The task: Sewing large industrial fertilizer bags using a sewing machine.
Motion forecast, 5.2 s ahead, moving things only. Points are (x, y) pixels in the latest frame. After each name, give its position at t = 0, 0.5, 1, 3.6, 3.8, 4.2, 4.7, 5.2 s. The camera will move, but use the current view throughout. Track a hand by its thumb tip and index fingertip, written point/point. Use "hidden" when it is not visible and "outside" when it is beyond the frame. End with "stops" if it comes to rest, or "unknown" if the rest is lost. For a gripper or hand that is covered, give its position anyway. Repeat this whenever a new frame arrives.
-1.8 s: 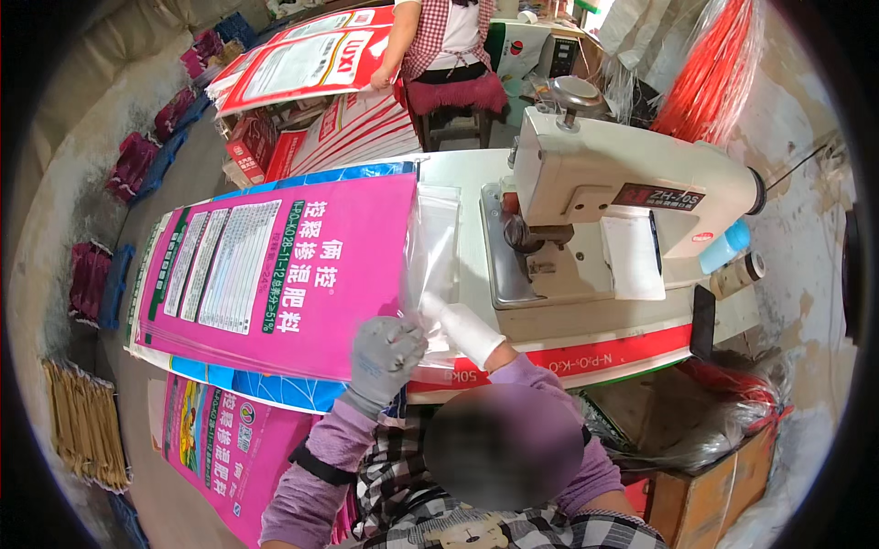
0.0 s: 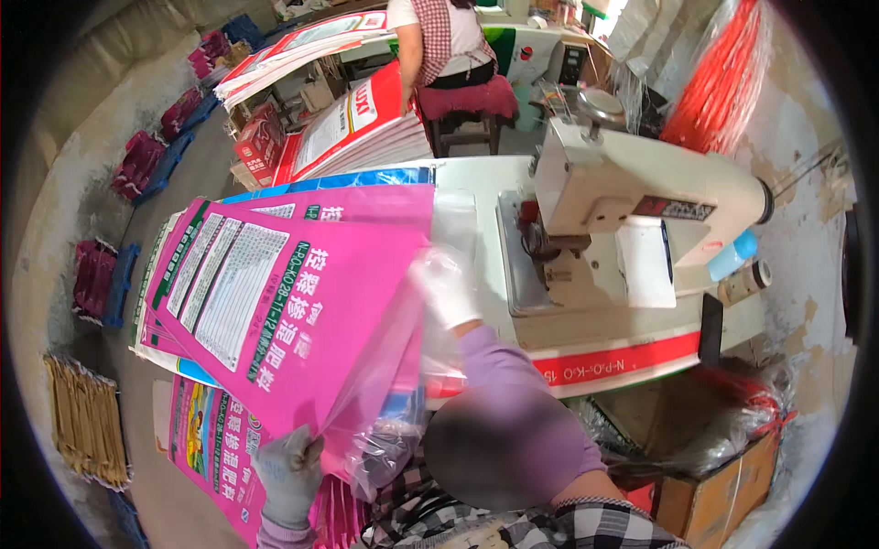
pink fertilizer bag with clear liner: (291, 309) (275, 316) (234, 327) (445, 270) (443, 250) (418, 276) (440, 292) (347, 238)
left hand: (315, 438)/(306, 446) (313, 452)/(305, 450) (173, 224)/(173, 209) (550, 431)/(549, 438) (468, 380)/(448, 356) (478, 395)/(473, 387) (392, 364)/(457, 253) (191, 271)/(183, 267)
right hand: (398, 296)/(401, 291) (408, 284)/(417, 281) (326, 410)/(320, 396) (503, 313)/(498, 317) (499, 310)/(512, 273) (498, 374)/(517, 326) (494, 327)/(492, 331) (438, 326)/(452, 333)

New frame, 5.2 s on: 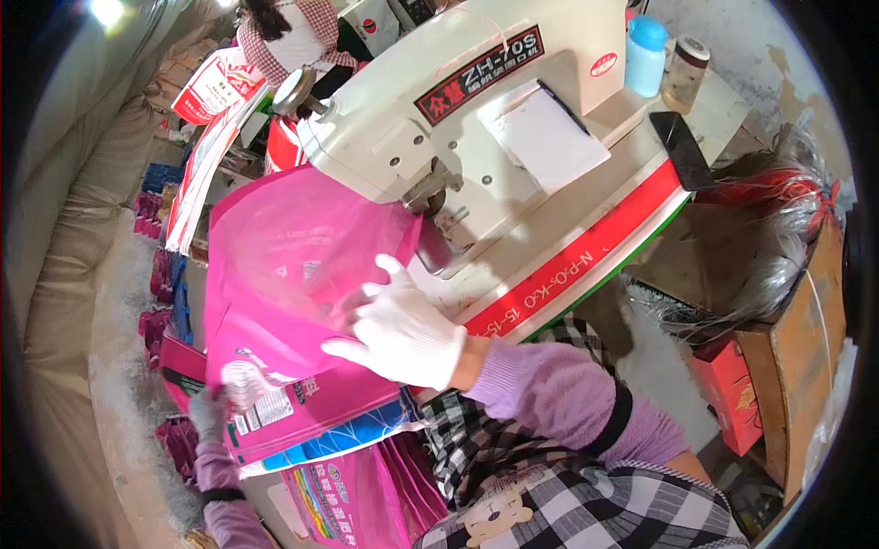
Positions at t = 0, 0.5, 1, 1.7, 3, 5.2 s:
pink fertilizer bag with clear liner: (288, 302) (297, 310) (295, 367) (332, 319) (284, 416) (307, 505)
pink fertilizer bag with clear liner: (302, 405) (302, 405) (302, 405) (302, 405) (302, 405) (231, 372)
left hand: (222, 390)/(216, 391) (241, 398)/(231, 398) (371, 251)/(379, 241) (315, 400)/(290, 371) (339, 437)/(308, 432) (343, 344)/(350, 341)
right hand: (334, 348)/(369, 339) (336, 368)/(378, 354) (458, 407)/(466, 403) (467, 342)/(484, 336) (368, 361)/(346, 352) (411, 326)/(423, 322)

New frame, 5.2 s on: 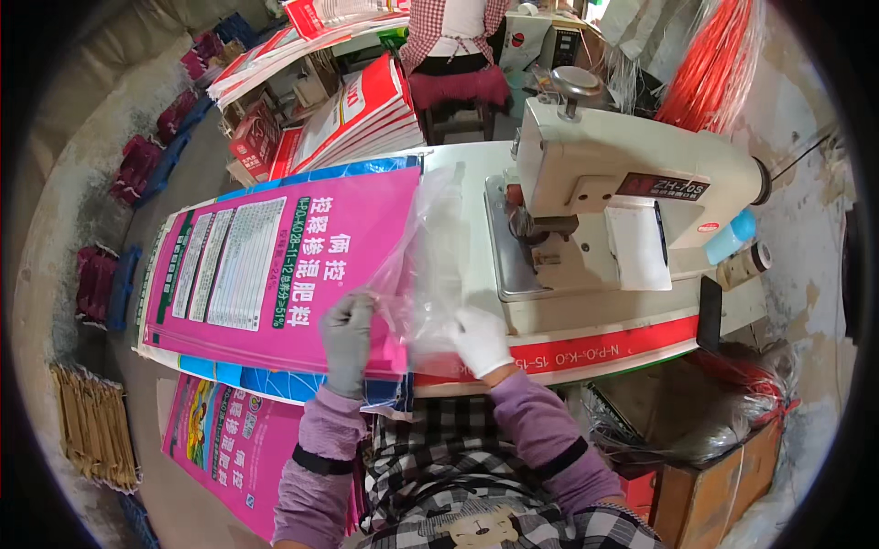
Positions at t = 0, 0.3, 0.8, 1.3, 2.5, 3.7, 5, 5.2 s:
pink fertilizer bag with clear liner: (282, 268) (262, 271) (247, 270) (252, 306) (322, 291) (403, 255) (437, 270) (403, 247)
left hand: (372, 301)/(381, 303) (382, 309)/(382, 294) (367, 321)/(373, 331) (314, 454)/(306, 435) (310, 196)/(319, 184) (452, 402)/(425, 402) (473, 416)/(486, 415) (482, 415)/(492, 403)
right hand: (441, 321)/(450, 323) (380, 330)/(385, 325) (368, 359)/(361, 344) (401, 275)/(408, 266) (426, 355)/(417, 337) (441, 355)/(433, 350) (487, 357)/(506, 315) (496, 365)/(511, 331)

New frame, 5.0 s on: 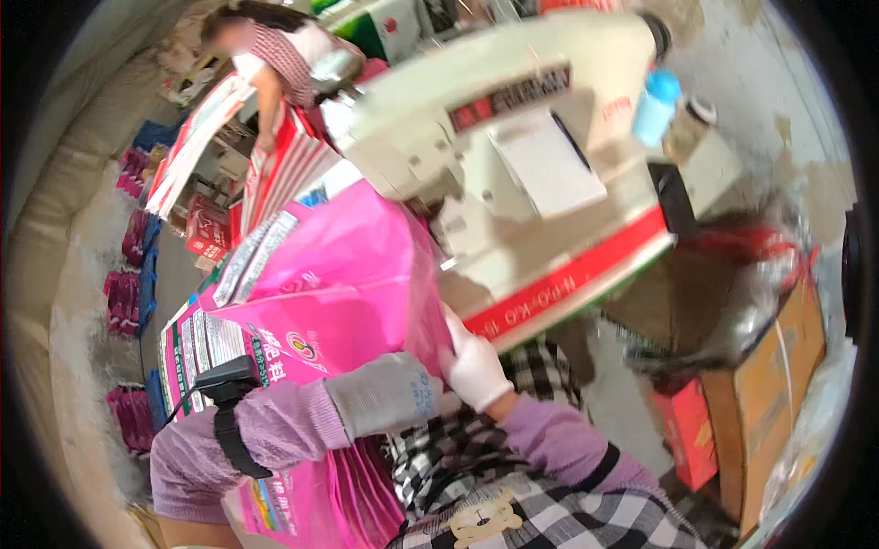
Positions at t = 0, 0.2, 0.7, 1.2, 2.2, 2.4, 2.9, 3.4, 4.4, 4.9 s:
pink fertilizer bag with clear liner: (336, 295) (292, 290) (295, 305) (337, 262) (339, 280) (335, 292) (318, 272) (300, 319) (301, 264) (255, 368)
left hand: (433, 410)/(448, 404) (445, 405)/(452, 390) (441, 406)/(450, 396) (375, 362)/(368, 358) (416, 410)/(408, 403) (448, 422)/(459, 395) (138, 306)/(146, 326) (446, 257)/(446, 248) (278, 375)/(273, 344) (265, 344)/(254, 323)
right hand: (441, 347)/(444, 302) (454, 351)/(457, 314) (433, 305)/(447, 263) (453, 303)/(456, 277) (436, 274)/(436, 252) (427, 282)/(435, 282) (398, 332)/(430, 334) (434, 419)/(446, 413) (383, 335)/(396, 334) (345, 346)/(345, 331)

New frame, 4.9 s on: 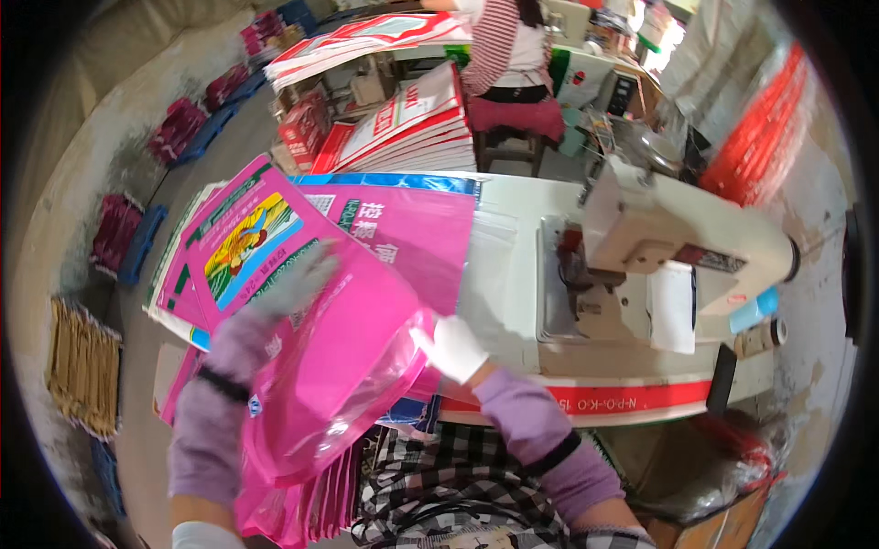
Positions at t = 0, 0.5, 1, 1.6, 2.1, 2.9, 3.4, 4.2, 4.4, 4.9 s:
pink fertilizer bag with clear liner: (302, 309) (279, 301) (214, 351) (217, 442) (247, 454) stops
pink fertilizer bag with clear liner: (364, 231) (364, 231) (364, 231) (364, 231) (303, 271) (324, 275) (318, 274) (314, 283) (313, 296) (293, 320)
left hand: (311, 282)/(310, 251) (320, 363)/(299, 333) (232, 490)/(202, 469) (275, 526)/(266, 520) (442, 353)/(444, 339) (437, 359)/(446, 353) (410, 339)/(411, 326) (389, 365)/(390, 372) (335, 416)/(334, 417) (296, 462)/(296, 459)
right hand: (406, 339)/(411, 324) (394, 378)/(386, 348) (363, 339)/(353, 329) (348, 421)/(349, 411) (391, 488)/(387, 484) (448, 344)/(436, 356) (405, 341)/(415, 339) (397, 384)/(385, 385) (344, 409)/(341, 430) (451, 312)/(473, 292)

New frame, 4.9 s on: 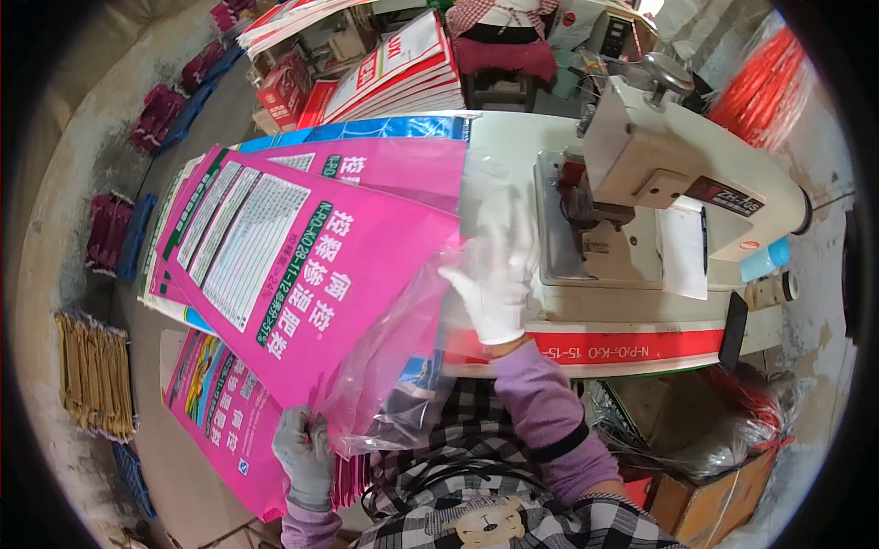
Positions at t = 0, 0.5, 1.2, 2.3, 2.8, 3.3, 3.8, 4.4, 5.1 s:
pink fertilizer bag with clear liner: (299, 268) (297, 288) (420, 249) (422, 154) (408, 195) (415, 218) (421, 212) (390, 223) (392, 187)
left hand: (312, 420)/(311, 417) (275, 436)/(265, 416) (531, 206)/(534, 207) (452, 285)/(443, 260) (548, 336)/(551, 334) (516, 398)/(531, 362) (517, 385)/(519, 368) (527, 432)/(522, 421) (452, 136)/(502, 112)
right hand: (467, 250)/(489, 228) (399, 287)/(393, 279) (565, 394)/(575, 366) (513, 311)/(499, 304) (535, 290)/(523, 270) (552, 331)/(558, 299) (556, 308)/(575, 259) (546, 317)/(570, 279) (538, 288)/(536, 288)

